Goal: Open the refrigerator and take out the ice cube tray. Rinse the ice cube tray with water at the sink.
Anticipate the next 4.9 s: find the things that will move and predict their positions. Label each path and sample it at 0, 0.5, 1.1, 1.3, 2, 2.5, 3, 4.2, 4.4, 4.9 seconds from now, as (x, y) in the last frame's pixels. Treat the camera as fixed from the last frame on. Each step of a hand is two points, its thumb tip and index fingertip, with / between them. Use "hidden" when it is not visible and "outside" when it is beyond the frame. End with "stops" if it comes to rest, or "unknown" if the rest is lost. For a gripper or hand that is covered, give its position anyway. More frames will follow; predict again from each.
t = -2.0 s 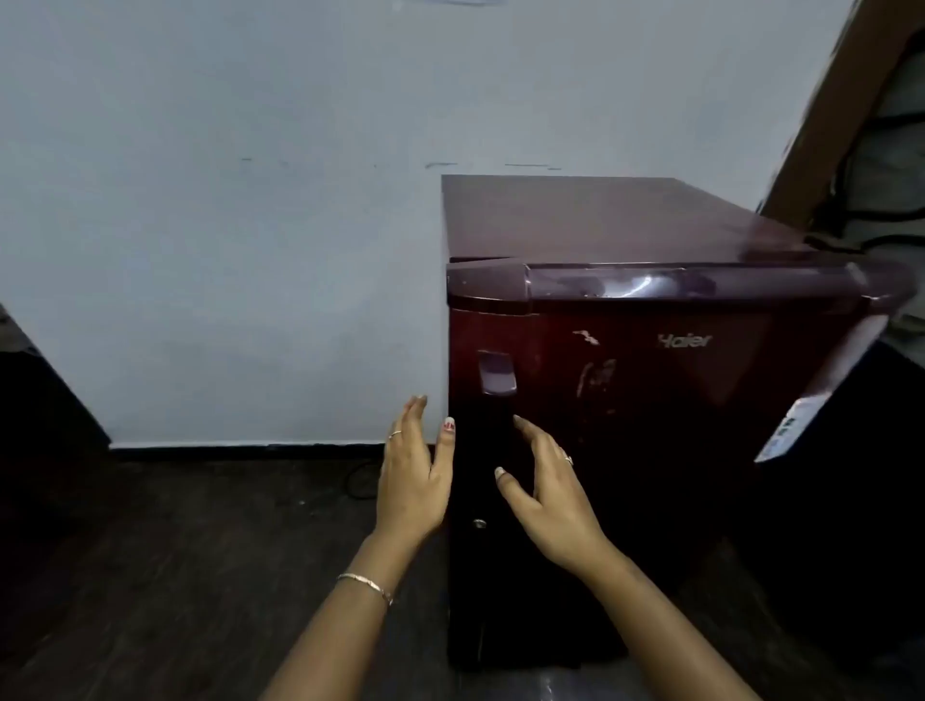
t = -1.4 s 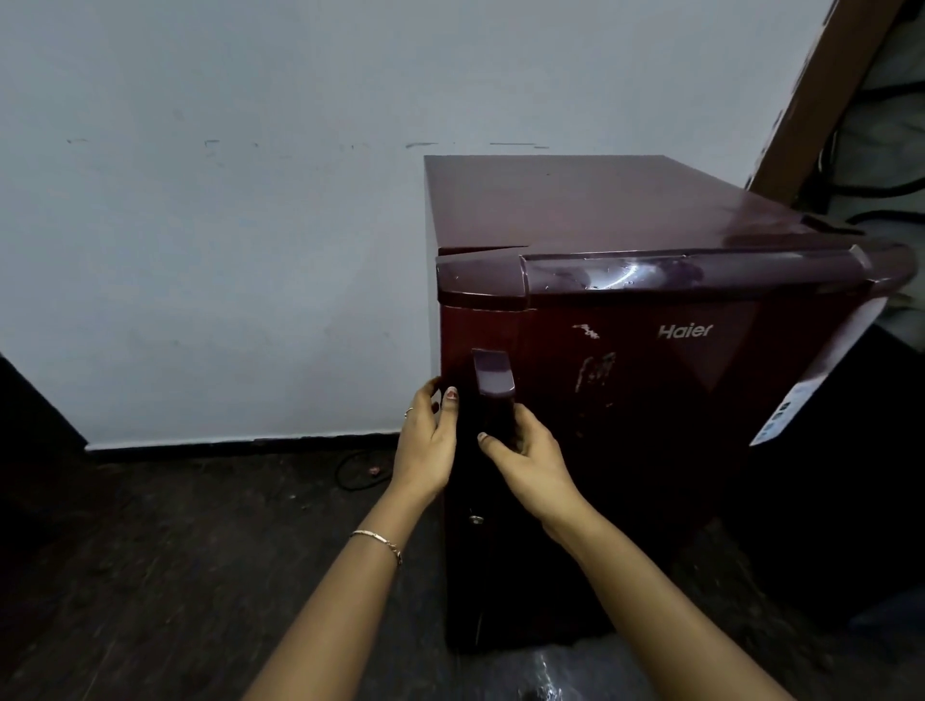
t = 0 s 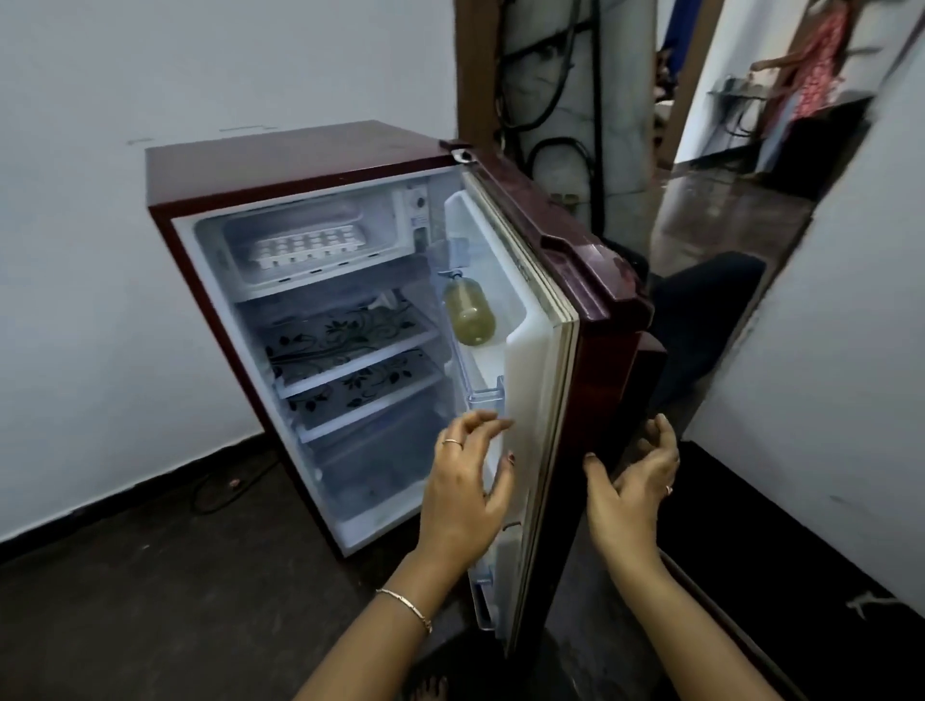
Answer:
maroon refrigerator door: (542, 383) (586, 378) (597, 362) (597, 362) (597, 362) (597, 362) (597, 362) (597, 362) (597, 362) hidden
white ice cube tray: (308, 247) (308, 247) (308, 247) (308, 247) (308, 247) (327, 250) (326, 243) (655, 461) (799, 520) outside
left hand: (509, 455)/(508, 416) (574, 429)/(591, 365) (546, 408)/(518, 341) (447, 386)/(403, 341) (299, 260)/(260, 248) (292, 248)/(280, 247) (303, 247)/(276, 252) (562, 420)/(568, 415) (689, 450)/(705, 449) outside
right hand: (589, 456)/(654, 414) (666, 424)/(725, 394) (547, 434)/(566, 391) (477, 408)/(484, 366) (368, 250)/(379, 233) (362, 237)/(369, 237) (371, 236)/(377, 229) (773, 536)/(784, 507) outside outside

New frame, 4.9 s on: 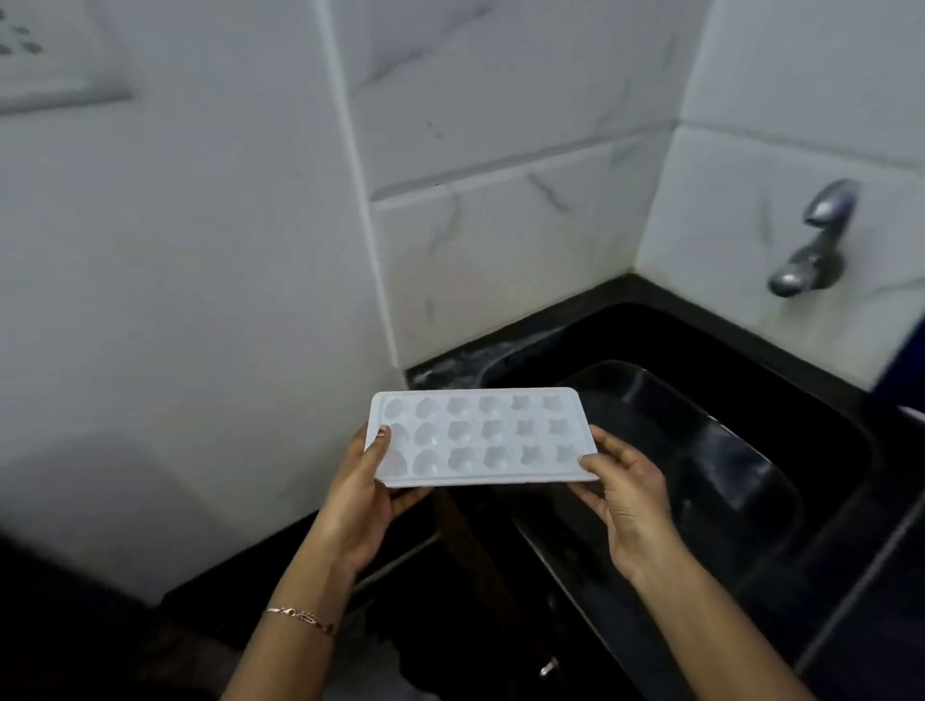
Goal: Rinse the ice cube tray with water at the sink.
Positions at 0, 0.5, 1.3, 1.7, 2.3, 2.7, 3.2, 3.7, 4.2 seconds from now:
white ice cube tray: (481, 435) (643, 368) (696, 315) (691, 321) (688, 315) stops
left hand: (389, 429)/(401, 415) (581, 348)/(584, 345) (619, 286)/(643, 295) stops
right hand: (580, 462)/(582, 431) (728, 429)/(742, 414) (811, 259)/(792, 285) (798, 263)/(786, 286) (795, 262)/(792, 284) stops

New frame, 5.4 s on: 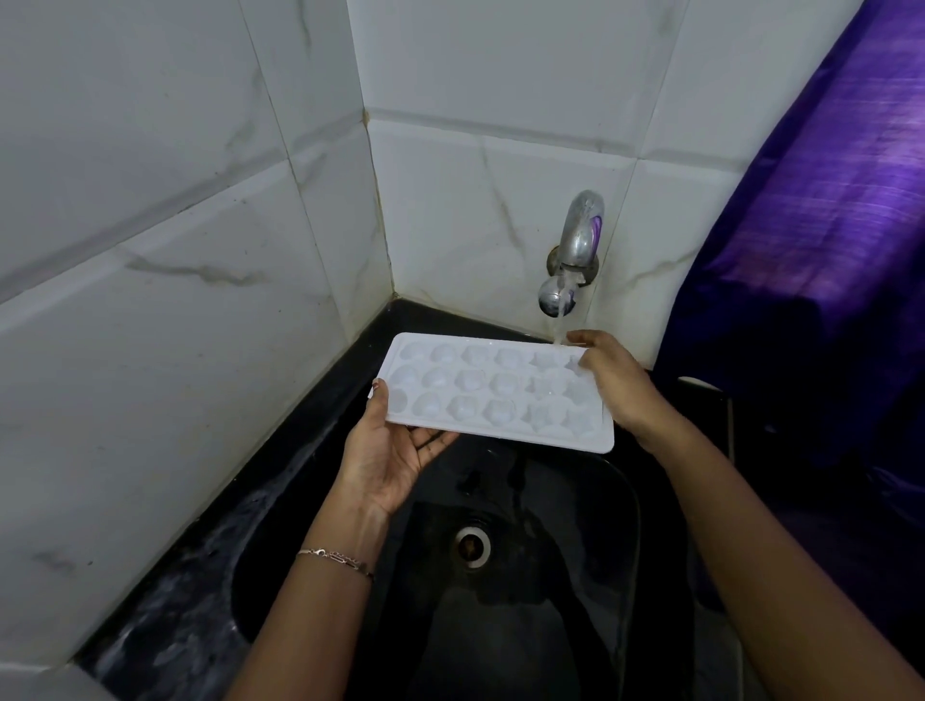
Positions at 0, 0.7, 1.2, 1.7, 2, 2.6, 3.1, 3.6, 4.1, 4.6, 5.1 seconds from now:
white ice cube tray: (494, 392) (603, 405) (574, 388) (520, 381) (600, 414) (567, 392) (532, 389) (551, 418) (557, 409) (574, 394) (581, 405)
left hand: (384, 378)/(422, 375) (479, 378)/(522, 379) (461, 364)/(506, 369) (412, 383)/(451, 374) (482, 395)/(524, 395) (455, 376)/(499, 376) (427, 369)/(465, 368) (429, 388)/(463, 424) (468, 373)/(491, 379) (473, 369)/(502, 373) (478, 385)/(509, 381)
right hand: (579, 360)/(566, 340) (475, 386)/(499, 334) (535, 464)/(528, 409) (580, 441)/(610, 400) (517, 437)/(543, 377) (526, 371)/(560, 318) (561, 444)/(537, 381) (600, 401)/(614, 392) (640, 362)/(634, 390) (506, 364)/(543, 321) (473, 419)/(459, 372)

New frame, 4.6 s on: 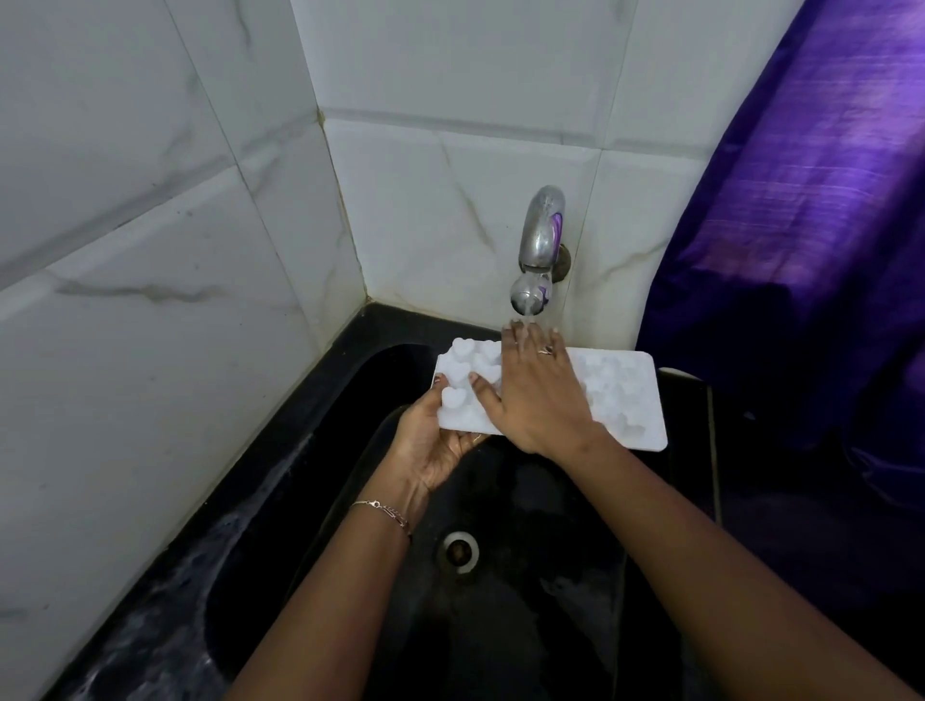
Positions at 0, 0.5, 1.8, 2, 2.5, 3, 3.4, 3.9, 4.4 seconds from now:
white ice cube tray: (549, 395) (557, 406) (545, 398) (554, 400) (551, 402) (513, 392) (563, 402) (547, 391) (492, 423)
left hand: (445, 375)/(476, 377) (452, 390)/(483, 385) (443, 384)/(473, 384) (455, 378)/(486, 385) (450, 382)/(483, 388) (413, 377)/(444, 376) (453, 380)/(486, 385) (445, 382)/(471, 383) (400, 412)/(425, 412)
right hand: (477, 369)/(515, 321) (446, 428)/(430, 379) (439, 416)/(421, 363) (436, 382)/(446, 349) (438, 383)/(454, 333) (539, 401)/(564, 349) (477, 370)/(540, 326) (452, 424)/(429, 380) (564, 453)/(547, 407)

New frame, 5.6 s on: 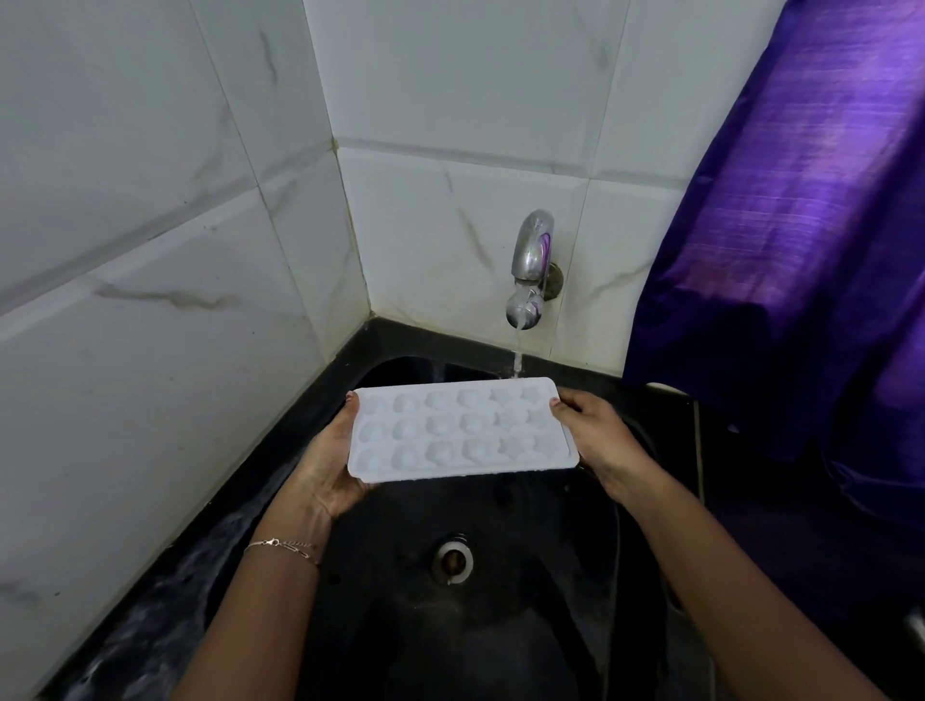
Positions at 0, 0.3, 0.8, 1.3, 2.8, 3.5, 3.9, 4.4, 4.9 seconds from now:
white ice cube tray: (461, 429) (449, 415) (456, 408) (474, 405) (512, 400) (541, 401) (557, 401) (566, 402) (574, 402)
left hand: (360, 396)/(399, 404) (349, 382)/(387, 390) (357, 374)/(391, 382) (373, 371)/(410, 380) (412, 360)/(451, 373) (440, 357)/(477, 373) (453, 359)/(493, 375) (464, 358)/(501, 374) (472, 359)/(507, 374)
right hand: (550, 399)/(535, 396) (541, 385)/(528, 379) (548, 382)/(537, 377) (565, 383)/(554, 383) (608, 377)/(586, 381) (636, 382)/(613, 387) (652, 381)/(631, 386) (663, 384)/(644, 390) (669, 387)/(651, 390)

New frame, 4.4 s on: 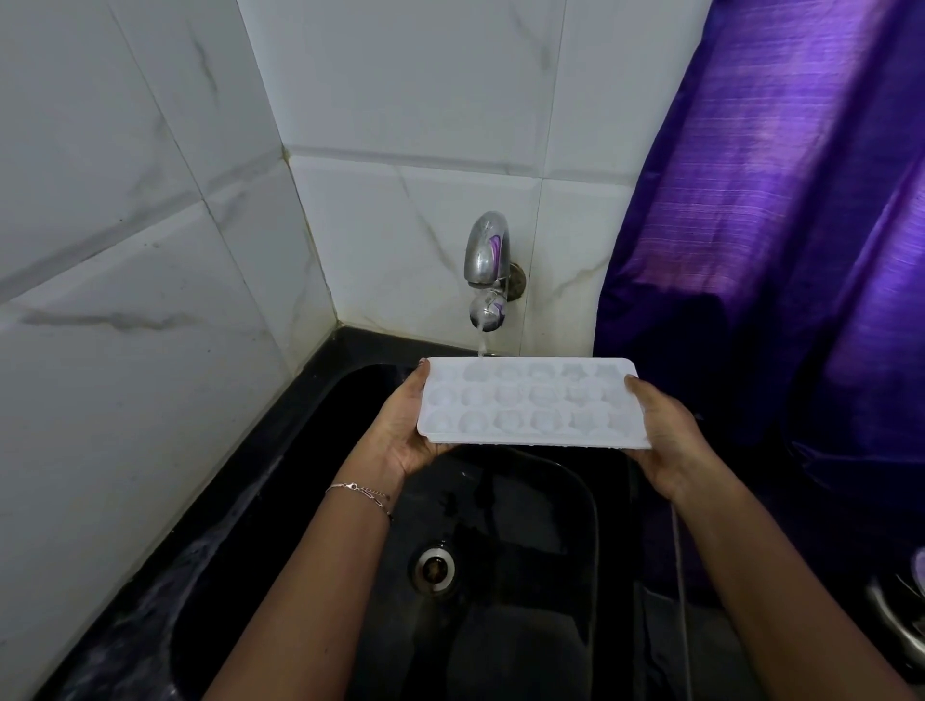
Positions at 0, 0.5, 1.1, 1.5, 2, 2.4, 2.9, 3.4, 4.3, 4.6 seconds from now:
white ice cube tray: (532, 402) (540, 402) (558, 407) (516, 414) (413, 419) (402, 413) (421, 410) (439, 395) (482, 389) (486, 388)
left hand: (429, 364)/(467, 378) (437, 364)/(474, 377) (447, 363)/(488, 381) (406, 378)/(451, 392) (306, 406)/(351, 410) (295, 400)/(339, 405) (311, 394)/(357, 400) (328, 378)/(372, 386) (375, 359)/(418, 372) (379, 357)/(421, 371)
right hand: (624, 379)/(606, 386) (631, 381)/(614, 385) (650, 387)/(633, 393) (609, 391)/(587, 399) (506, 397)/(486, 401) (491, 389)/(475, 390) (509, 390)/(495, 390) (524, 380)/(508, 378) (565, 367)/(553, 373) (568, 368)/(556, 374)

